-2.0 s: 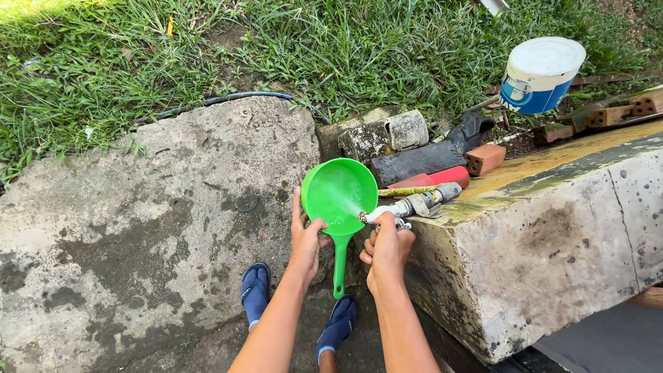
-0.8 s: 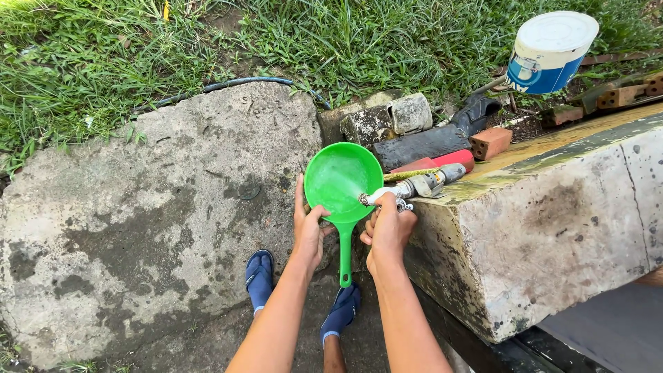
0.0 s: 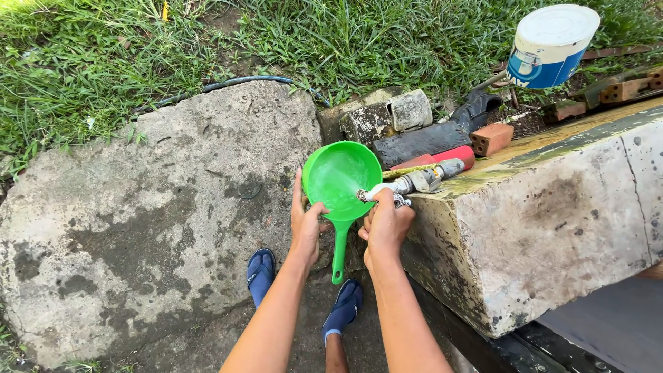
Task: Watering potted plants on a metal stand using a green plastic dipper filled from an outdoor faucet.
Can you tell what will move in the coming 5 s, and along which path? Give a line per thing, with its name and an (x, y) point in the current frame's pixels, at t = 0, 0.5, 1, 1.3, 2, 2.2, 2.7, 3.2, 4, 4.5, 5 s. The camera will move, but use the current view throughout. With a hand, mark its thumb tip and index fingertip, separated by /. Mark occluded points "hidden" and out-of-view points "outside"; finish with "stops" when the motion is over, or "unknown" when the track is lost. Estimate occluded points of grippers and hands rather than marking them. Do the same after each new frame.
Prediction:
right hand: (377, 192)/(381, 210) (376, 193)/(380, 212) (377, 193)/(381, 212) (377, 193)/(382, 212) (380, 193)/(377, 207) (378, 194)/(379, 211) (381, 202)/(385, 222) (381, 204)/(390, 189) (382, 200)/(391, 187) (382, 196)/(398, 179) (382, 198)/(396, 181)

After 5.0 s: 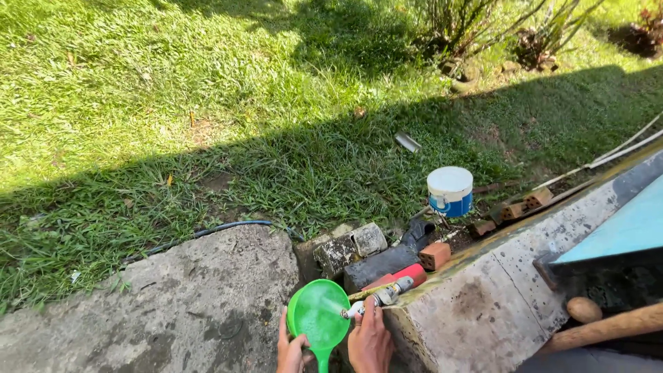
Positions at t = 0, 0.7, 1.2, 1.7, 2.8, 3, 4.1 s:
green plastic dipper: (319, 317) (296, 331) outside outside hidden hidden hidden
metal faucet handle: (371, 308) (360, 320) (360, 320) hidden hidden hidden hidden
left hand: (307, 341)/(284, 309) (292, 364)/(262, 340) unknown
right hand: (358, 317)/(366, 302) outside/(352, 341) unknown

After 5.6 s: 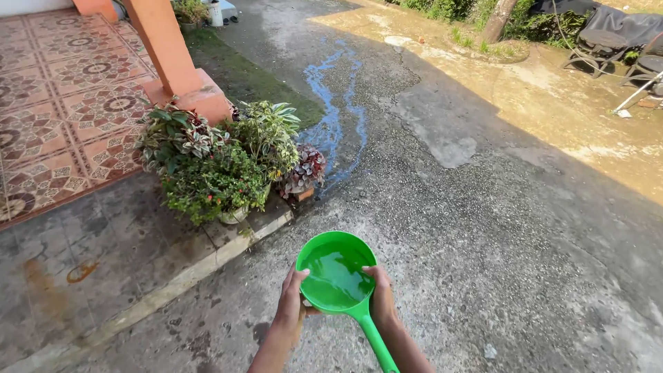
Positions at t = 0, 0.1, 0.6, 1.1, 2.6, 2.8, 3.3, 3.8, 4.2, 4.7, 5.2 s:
green plastic dipper: (337, 275) (334, 249) (343, 147) (355, 95) (310, 35) (301, 24) (291, 18) outside outside outside outside
left hand: (305, 272)/(310, 259) (306, 243)/(308, 233) (324, 141)/(322, 142) (341, 86)/(337, 91) (302, 27)/(298, 32) (294, 19)/(290, 21) (284, 12)/(281, 15) outside outside outside outside
right hand: (370, 269)/(362, 271) (366, 242)/(357, 241) (361, 147)/(369, 141) (369, 101)/(369, 97) (321, 41)/(316, 39) (311, 28)/(307, 27) (300, 22)/(297, 22) outside (245, 1)/outside outside outside

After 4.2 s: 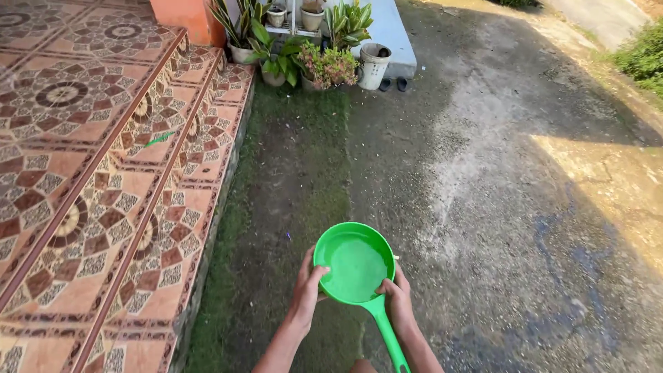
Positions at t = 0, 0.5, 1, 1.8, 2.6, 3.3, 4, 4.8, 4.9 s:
green plastic dipper: (353, 265) (346, 135) (330, 73) (325, 14) (317, 4) (318, 35) (337, 16) (345, 16) (344, 16)
left hand: (324, 268)/(317, 246) (327, 134)/(322, 127) (314, 70)/(310, 65) (315, 10)/(311, 8) outside (315, 29)/(306, 31) (333, 7)/(324, 12) (342, 10)/(335, 13) (342, 10)/(335, 12)
right hand: (380, 289)/(379, 257) (364, 145)/(362, 133) (344, 75)/(342, 74) (336, 12)/(333, 13) (327, 5)/(324, 9) (325, 35)/(323, 41) (345, 13)/(343, 21) (351, 15)/(347, 20) (350, 17)/(346, 22)

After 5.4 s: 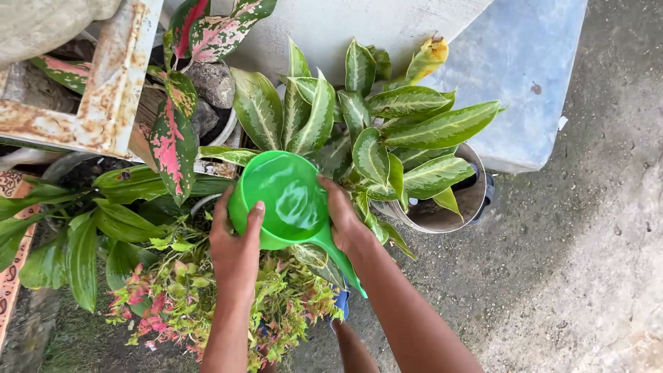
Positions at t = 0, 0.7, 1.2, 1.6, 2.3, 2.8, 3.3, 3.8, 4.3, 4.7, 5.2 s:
green plastic dipper: (282, 202) (277, 199) (279, 198) (274, 196) (266, 195) (259, 197) (258, 196) (260, 193) (262, 190) stops
left hand: (259, 205)/(232, 187) (258, 202)/(232, 183) (265, 200)/(227, 180) (267, 199)/(227, 178) (258, 197)/(216, 177) (250, 199)/(207, 180) (252, 198)/(209, 178) (261, 195)/(210, 174) (265, 194)/(210, 173) (272, 193)/(216, 170) (278, 193)/(219, 168)
right hand: (321, 177)/(304, 185) (319, 178)/(306, 186) (314, 180)/(292, 187) (314, 179)/(296, 186) (305, 178)/(283, 183) (298, 179)/(279, 187) (297, 179)/(280, 189) (299, 179)/(283, 185) stops

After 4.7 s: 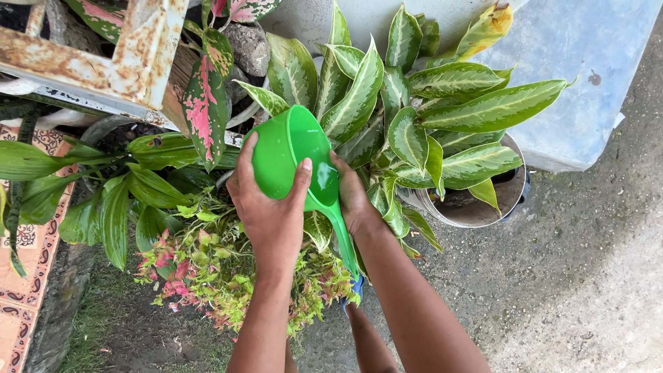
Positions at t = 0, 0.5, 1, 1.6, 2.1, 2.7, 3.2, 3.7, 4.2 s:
green plastic dipper: (296, 162) (295, 160) (296, 156) (306, 141) (326, 126) (302, 220) outside outside outside
left hand: (309, 165)/(253, 136) (315, 166)/(257, 134) (326, 162)/(268, 128) (355, 162)/(295, 112) (374, 161)/(313, 96) (296, 292)/(206, 249) outside outside outside
right hand: (334, 154)/(318, 157) (335, 154)/(316, 157) (333, 153)/(312, 151) (338, 149)/(309, 145) (341, 139)/(316, 129) (363, 143)/(332, 137) outside outside outside

